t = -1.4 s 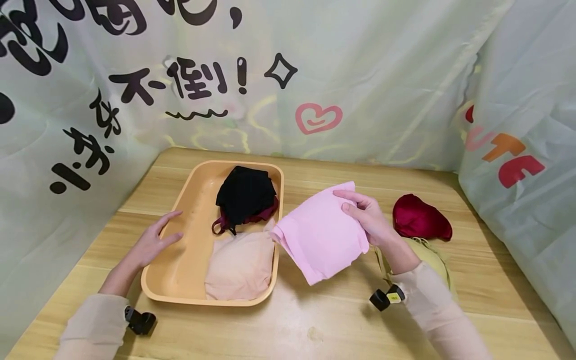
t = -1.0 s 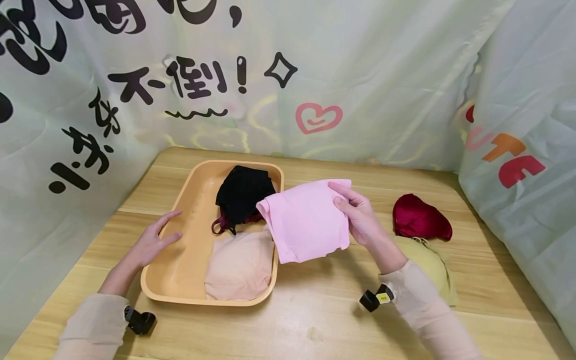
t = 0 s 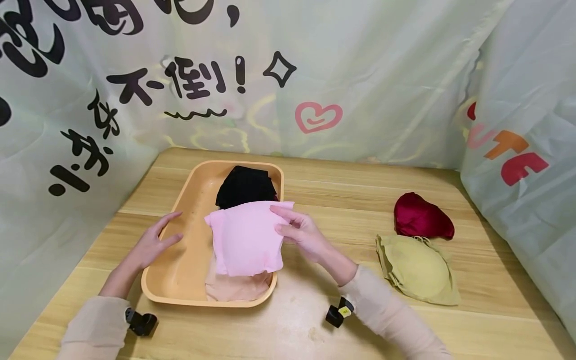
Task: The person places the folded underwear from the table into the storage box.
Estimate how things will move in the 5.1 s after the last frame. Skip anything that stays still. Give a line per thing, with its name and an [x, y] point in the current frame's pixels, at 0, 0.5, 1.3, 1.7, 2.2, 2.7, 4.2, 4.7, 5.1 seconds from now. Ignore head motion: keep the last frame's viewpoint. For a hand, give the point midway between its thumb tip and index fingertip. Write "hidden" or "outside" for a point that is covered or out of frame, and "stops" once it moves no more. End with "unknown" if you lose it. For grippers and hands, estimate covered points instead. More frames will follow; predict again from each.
folded pink bra: [248, 238] [241, 247] [235, 258] [235, 260] [232, 262] stops
right hand: [278, 220] [266, 230] [259, 244] [264, 246] [276, 240] [290, 235] [350, 223] [370, 220] [387, 216]

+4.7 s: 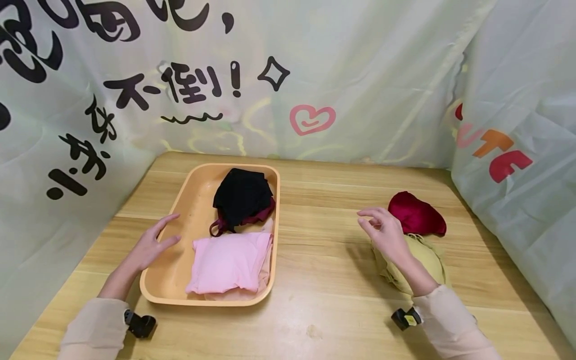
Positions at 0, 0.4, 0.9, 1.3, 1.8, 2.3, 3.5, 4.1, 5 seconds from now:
right hand: [364, 218] [380, 214] [393, 213] [403, 211] [420, 210] [433, 206] stops

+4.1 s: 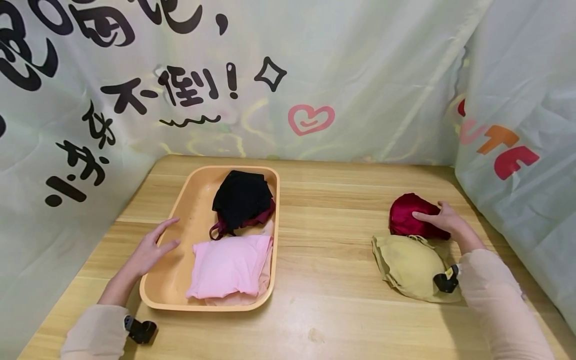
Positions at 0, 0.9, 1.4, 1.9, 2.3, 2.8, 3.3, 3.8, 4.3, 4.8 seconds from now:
folded crimson satin bra: [416, 217] [418, 217] [419, 217] [409, 206] [396, 197] [382, 194] [366, 189] [351, 185] [337, 186] [318, 186]

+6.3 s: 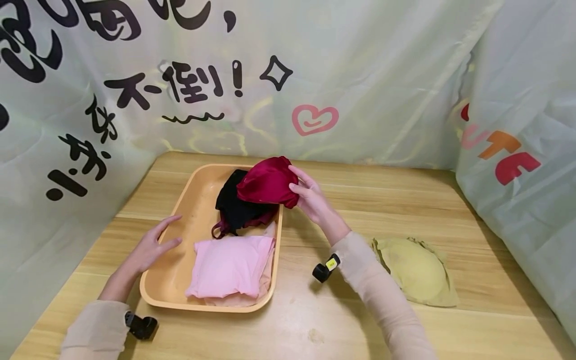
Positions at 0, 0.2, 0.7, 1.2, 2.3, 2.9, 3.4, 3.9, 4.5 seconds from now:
folded crimson satin bra: [268, 182] [259, 182] [247, 185] [244, 188] stops
right hand: [294, 175] [284, 175] [269, 176] [265, 179] [270, 186] [280, 191] [292, 195] [308, 199] [329, 204]

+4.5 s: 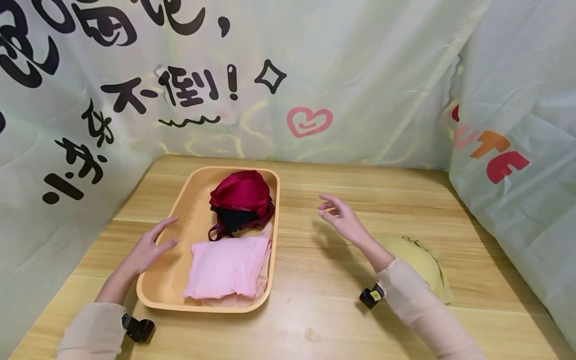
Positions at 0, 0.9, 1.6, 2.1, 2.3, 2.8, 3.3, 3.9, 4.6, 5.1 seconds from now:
folded yellow-green bra: [416, 263] [416, 263] [416, 263] [416, 263] [416, 263] [416, 263] [410, 267] [400, 265] [384, 241] [351, 232]
right hand: [324, 204] [348, 210] [379, 215] [405, 223] [418, 228] [436, 243] [437, 256] [423, 254] [403, 224] [371, 214]

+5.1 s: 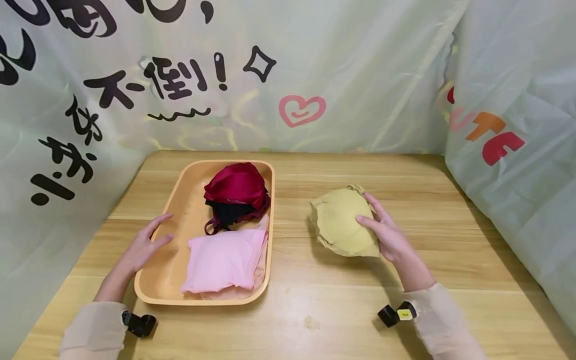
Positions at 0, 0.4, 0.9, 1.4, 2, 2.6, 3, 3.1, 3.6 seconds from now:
folded yellow-green bra: [346, 222] [319, 219] [287, 224] [257, 233] [235, 255] [226, 258] [223, 259] stops
right hand: [366, 203] [341, 200] [307, 202] [275, 210] [245, 229] [232, 239] [228, 243] [228, 243] unknown

